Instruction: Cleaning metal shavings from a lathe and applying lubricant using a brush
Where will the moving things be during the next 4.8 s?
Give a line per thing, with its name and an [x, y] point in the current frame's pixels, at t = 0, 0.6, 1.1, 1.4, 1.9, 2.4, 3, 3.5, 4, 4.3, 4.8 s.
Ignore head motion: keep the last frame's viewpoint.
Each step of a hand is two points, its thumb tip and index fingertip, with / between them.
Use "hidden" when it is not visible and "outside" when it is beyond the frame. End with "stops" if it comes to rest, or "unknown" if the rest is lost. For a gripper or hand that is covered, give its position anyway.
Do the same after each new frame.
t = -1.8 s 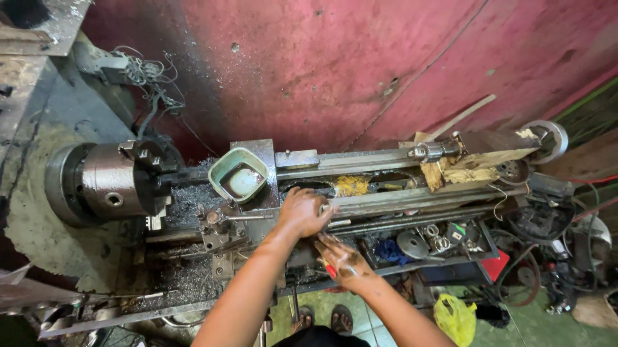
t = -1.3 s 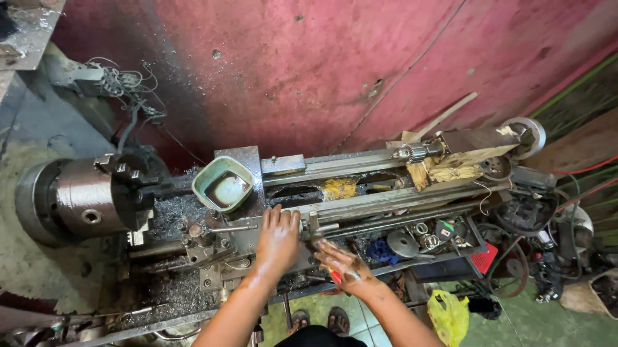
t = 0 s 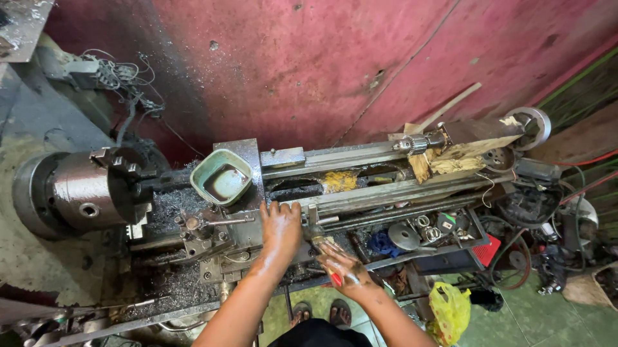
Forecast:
paintbrush with red-tipped wooden handle: [328, 263] [333, 254] [345, 263] [343, 255] [338, 255] [338, 248] [341, 250] [334, 251] [314, 266] [299, 260] [310, 258]
left hand: [291, 226]/[294, 203] [305, 232]/[296, 202] [312, 260]/[312, 243] [319, 271]/[309, 244] [321, 256]/[305, 228] [322, 240]/[305, 239] [319, 229]/[309, 236] [319, 238]/[307, 233] [322, 272]/[304, 249] [326, 276]/[312, 247] [334, 283]/[329, 267]
right hand: [331, 284]/[324, 256] [333, 260]/[328, 243] [340, 266]/[335, 257] [339, 257]/[334, 251] [335, 255]/[329, 243] [331, 245]/[325, 237] [334, 246]/[327, 239] [334, 254]/[325, 243] [319, 270]/[305, 264] [301, 263]/[285, 259] [316, 262]/[300, 254]

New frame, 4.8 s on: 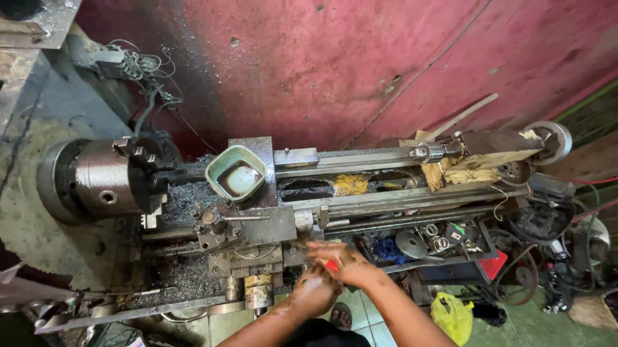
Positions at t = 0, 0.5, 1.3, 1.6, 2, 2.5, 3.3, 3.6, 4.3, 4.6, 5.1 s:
paintbrush with red-tipped wooden handle: [319, 258] [327, 248] [325, 252] [318, 253] [330, 267] [335, 261] [330, 265] [321, 256] [332, 247] [337, 230] [346, 187]
left hand: [340, 286]/[336, 269] [345, 300]/[347, 265] [333, 286]/[350, 275] [335, 289]/[331, 287] [310, 269]/[304, 242] [317, 266]/[309, 233] [309, 264]/[309, 235] [311, 257]/[307, 232] [320, 258]/[309, 230] [326, 246]/[311, 231] [329, 245]/[315, 227]
right hand: [324, 263]/[309, 254] [331, 256]/[316, 246] [328, 260]/[314, 251] [318, 256]/[307, 250] [335, 279]/[315, 262] [346, 272]/[323, 258] [336, 272]/[317, 258] [323, 257]/[308, 244] [336, 255]/[322, 235] [337, 239]/[332, 231] [351, 189]/[348, 184]

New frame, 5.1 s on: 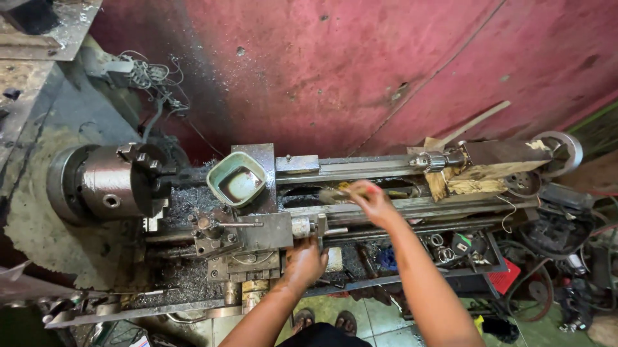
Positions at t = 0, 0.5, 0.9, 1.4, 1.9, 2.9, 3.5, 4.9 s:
paintbrush with red-tipped wooden handle: [345, 195] [302, 190] [301, 187] [313, 188] [308, 192] [340, 194] [362, 201] [317, 196]
left hand: [328, 253]/[314, 234] [329, 243]/[316, 249] [335, 251]/[330, 240] [325, 263]/[343, 250] [325, 227]/[319, 230] [315, 198]/[303, 208] [303, 198]/[303, 197] [306, 172]/[303, 187]
right hand: [349, 197]/[347, 192] [300, 187]/[299, 187] [300, 185]/[303, 183] [311, 185]/[313, 183] [308, 189]/[307, 189] [342, 193]/[340, 195] [359, 202]/[357, 204] [306, 205]/[305, 203]

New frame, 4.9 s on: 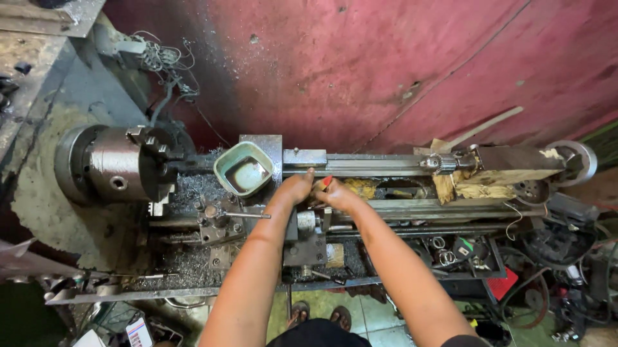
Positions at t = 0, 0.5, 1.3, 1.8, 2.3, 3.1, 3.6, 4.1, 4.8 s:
paintbrush with red-tipped wooden handle: [322, 190] [313, 199] [324, 218] [338, 205] [339, 207] [364, 198] [328, 262] [302, 265] [333, 274]
left hand: [312, 165]/[308, 180] [313, 166]/[305, 185] [320, 171]/[307, 191] [322, 174]/[309, 194] [325, 179]/[309, 195] [330, 181]/[313, 196] [328, 188]/[321, 188] [334, 194]/[326, 201] [310, 282]/[304, 253]
right hand: [310, 198]/[309, 195] [308, 209]/[305, 203] [325, 219]/[319, 214] [337, 210]/[335, 205] [341, 207]/[340, 201] [365, 211]/[360, 205] [326, 259]/[315, 251] [318, 263]/[291, 263] [350, 286]/[328, 280]

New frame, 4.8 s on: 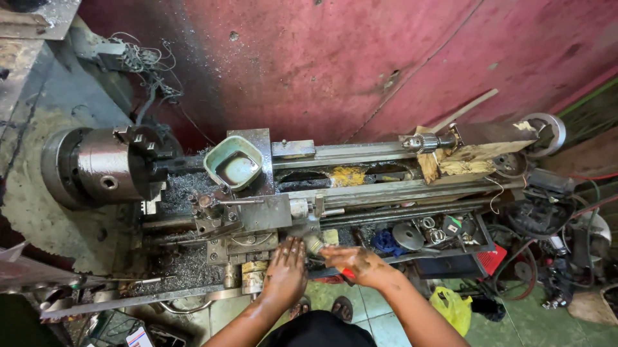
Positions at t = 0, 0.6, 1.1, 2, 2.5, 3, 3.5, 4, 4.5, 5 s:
paintbrush with red-tipped wooden handle: [330, 259] [343, 257] [338, 273] [354, 265] [350, 244] [350, 246] [356, 227] [358, 205] [344, 199] [348, 193]
left hand: [309, 270]/[301, 243] [288, 263]/[295, 236] [284, 257]/[295, 241] [294, 249]/[300, 241] [309, 243]/[309, 245] [313, 239]/[312, 233] [328, 236]/[316, 224] stops
right hand: [348, 269]/[326, 266] [368, 280]/[340, 256] [345, 279]/[335, 272] [355, 275]/[348, 266] [347, 251]/[342, 245] [348, 252]/[343, 247] [349, 227]/[347, 221] [357, 210]/[355, 203] [344, 203]/[341, 198] [344, 199]/[340, 194]

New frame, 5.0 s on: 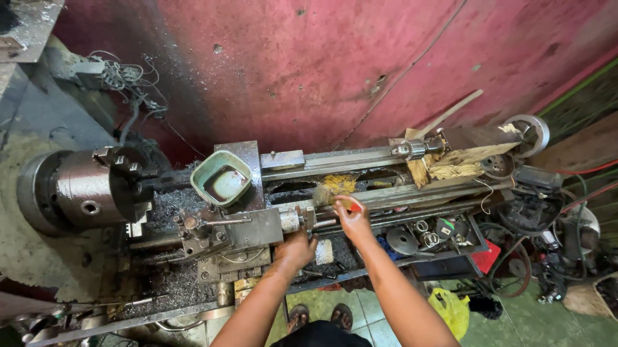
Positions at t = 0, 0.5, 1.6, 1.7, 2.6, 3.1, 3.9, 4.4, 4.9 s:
paintbrush with red-tipped wooden handle: [338, 201] [352, 218] [323, 207] [322, 203] [305, 255] [322, 251] [327, 264] [319, 267] [264, 279]
left hand: [321, 242]/[305, 232] [321, 258]/[320, 245] [335, 287]/[334, 272] [335, 287]/[334, 270] [302, 264]/[299, 258] [310, 279]/[299, 274] [320, 304]/[309, 298] [322, 306]/[313, 296] [311, 297]/[313, 281]
right hand: [335, 208]/[330, 202] [352, 218]/[349, 212] [318, 213]/[312, 207] [320, 212]/[312, 208] [313, 256]/[296, 243] [338, 265]/[312, 254] [341, 270]/[323, 275] [323, 274]/[307, 270] [277, 284]/[259, 283]

